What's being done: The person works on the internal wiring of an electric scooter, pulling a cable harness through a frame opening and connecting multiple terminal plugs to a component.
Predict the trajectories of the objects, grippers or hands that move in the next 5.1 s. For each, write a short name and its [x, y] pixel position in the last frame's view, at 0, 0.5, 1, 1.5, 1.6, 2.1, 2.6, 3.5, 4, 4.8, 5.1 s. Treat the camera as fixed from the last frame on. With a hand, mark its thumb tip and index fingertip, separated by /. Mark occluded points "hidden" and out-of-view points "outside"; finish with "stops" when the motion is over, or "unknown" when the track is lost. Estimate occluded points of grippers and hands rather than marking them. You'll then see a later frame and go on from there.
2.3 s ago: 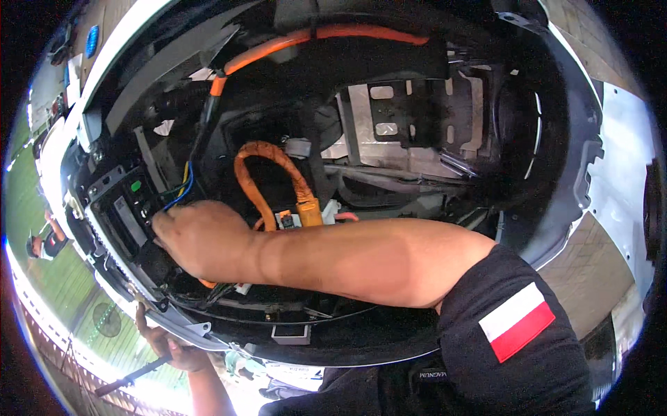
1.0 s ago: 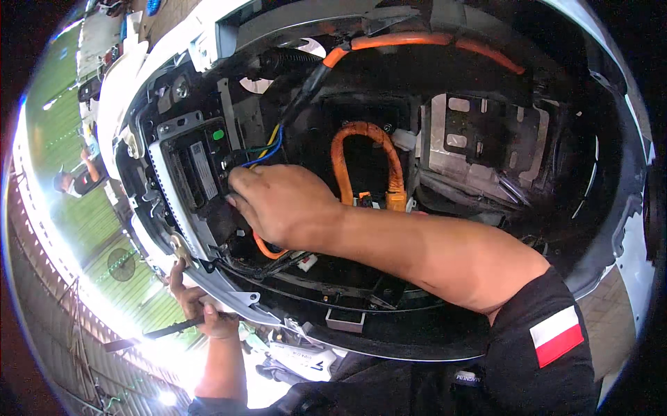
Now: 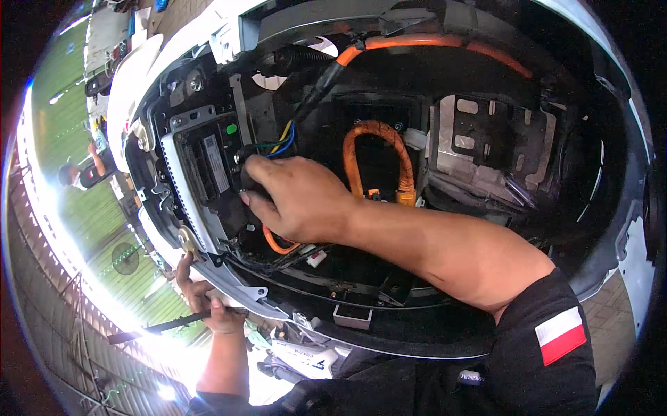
black T-handle socket wrench: [188, 319] [188, 319] [187, 320] [186, 320] [186, 319] [187, 320] [187, 320] [192, 312] [194, 309] [250, 357] [300, 390]
orange-sleeved cable harness with blue, yellow and green wires: [323, 83] [323, 83] [323, 83] [323, 83] [323, 83] [323, 83] [323, 83] [325, 86] [309, 94] stops
left hand: [214, 303]/[217, 283] [214, 302]/[217, 285] [210, 305]/[217, 284] [212, 304]/[216, 284] [210, 305]/[215, 283] [211, 306]/[217, 282] [211, 303]/[219, 282] [217, 294]/[217, 276] [200, 293]/[217, 289] [271, 385]/[262, 360] [303, 393]/[285, 374]
right hand: [250, 196]/[262, 183] [248, 197]/[260, 182] [245, 197]/[257, 183] [250, 195]/[263, 186] [244, 195]/[256, 185] [267, 193]/[267, 171] [255, 194]/[268, 180] [275, 183]/[288, 163] [415, 326]/[284, 279] outside/[220, 337] outside/[238, 368]

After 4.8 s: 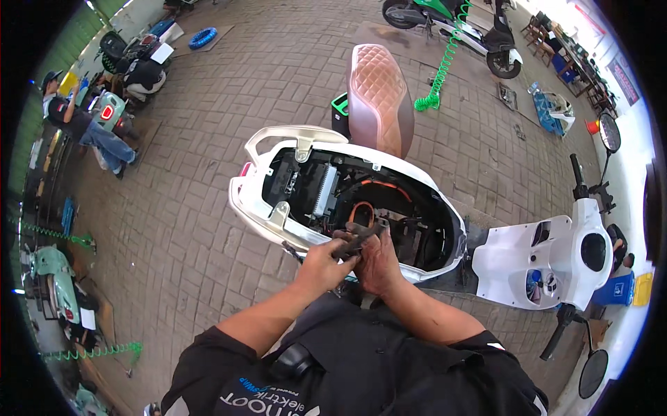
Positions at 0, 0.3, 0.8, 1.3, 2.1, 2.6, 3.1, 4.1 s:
black T-handle socket wrench: [344, 250] [373, 253] [429, 251] [414, 202] [446, 212] [424, 224] [407, 217] [386, 217]
left hand: [358, 258]/[351, 249] [369, 263]/[366, 249] [419, 258]/[418, 241] [446, 215]/[448, 219] [405, 139]/[408, 128] [378, 173]/[377, 171] [370, 176]/[368, 171] [345, 194]/[343, 191]
right hand: [387, 225]/[348, 226] [401, 227]/[364, 229] [450, 223]/[415, 225] [439, 243]/[433, 229] [469, 258]/[464, 256] [461, 260]/[457, 254] [445, 258]/[443, 255] [424, 234]/[420, 235]

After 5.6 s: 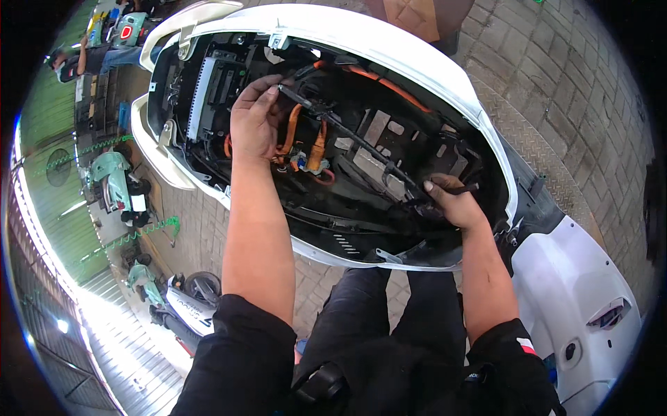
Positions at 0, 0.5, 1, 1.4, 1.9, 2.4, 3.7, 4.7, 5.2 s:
black T-handle socket wrench: [352, 137] [358, 142] [366, 146] [340, 134] [315, 131] [309, 130] [301, 136] [311, 128] [313, 126]
left hand: [272, 88]/[276, 77] [284, 96]/[289, 88] [296, 103]/[304, 93] [266, 96]/[268, 85] [242, 103]/[244, 98] [242, 100]/[238, 97] [335, 167]/[359, 138] [345, 162]/[359, 149] [341, 161]/[353, 149]
right hand: [427, 182]/[423, 179] [431, 185]/[426, 184] [439, 185]/[430, 186] [414, 171]/[411, 168] [387, 161]/[385, 162] [374, 160]/[372, 158] [367, 155]/[362, 156] [389, 189]/[386, 192] [391, 178]/[393, 180]

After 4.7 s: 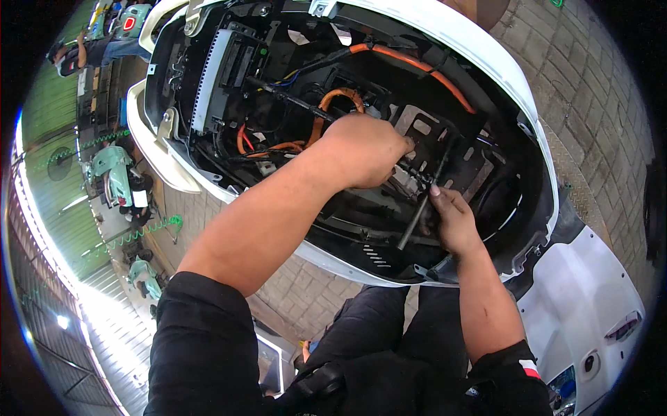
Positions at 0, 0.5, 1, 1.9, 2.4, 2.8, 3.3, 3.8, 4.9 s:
left hand: [381, 165]/[395, 150] [377, 164]/[389, 150] [374, 163]/[388, 144] [370, 159]/[381, 135] [364, 155]/[377, 133] [363, 155]/[374, 131] [327, 145]/[320, 130] [291, 123]/[280, 124] [293, 109]/[291, 112]
right hand: [424, 197]/[419, 199] [428, 185]/[427, 186] [434, 177]/[426, 184] [437, 177]/[430, 179] [443, 177]/[445, 169] [435, 183]/[432, 179] [428, 170]/[415, 187] [413, 172]/[405, 194] [424, 171]/[415, 161]

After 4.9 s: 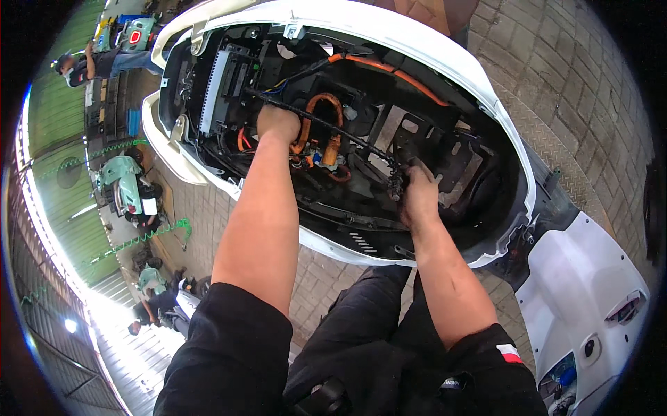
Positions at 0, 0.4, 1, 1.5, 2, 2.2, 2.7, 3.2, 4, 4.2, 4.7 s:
black T-handle socket wrench: [323, 124] [322, 123] [326, 123] [325, 124] [330, 122] [326, 121] [329, 122] [329, 124] [328, 119] [328, 119] [333, 114]
left hand: [290, 114]/[289, 117] [289, 113]/[287, 115] [288, 115]/[286, 115] [286, 114]/[285, 116] [293, 110]/[289, 107] [298, 106]/[289, 100] [296, 108]/[290, 108] [301, 103]/[290, 105] [306, 100]/[291, 103] [301, 99]/[290, 102] [307, 99]/[294, 106]
right hand: [406, 163]/[398, 154] [396, 165]/[392, 167] [401, 152]/[396, 146] [397, 162]/[396, 169] [400, 148]/[380, 161] [396, 150]/[385, 156] [408, 152]/[413, 138] [401, 173]/[419, 136] [403, 149]/[404, 138] [409, 154]/[413, 139] [414, 161]/[427, 134]

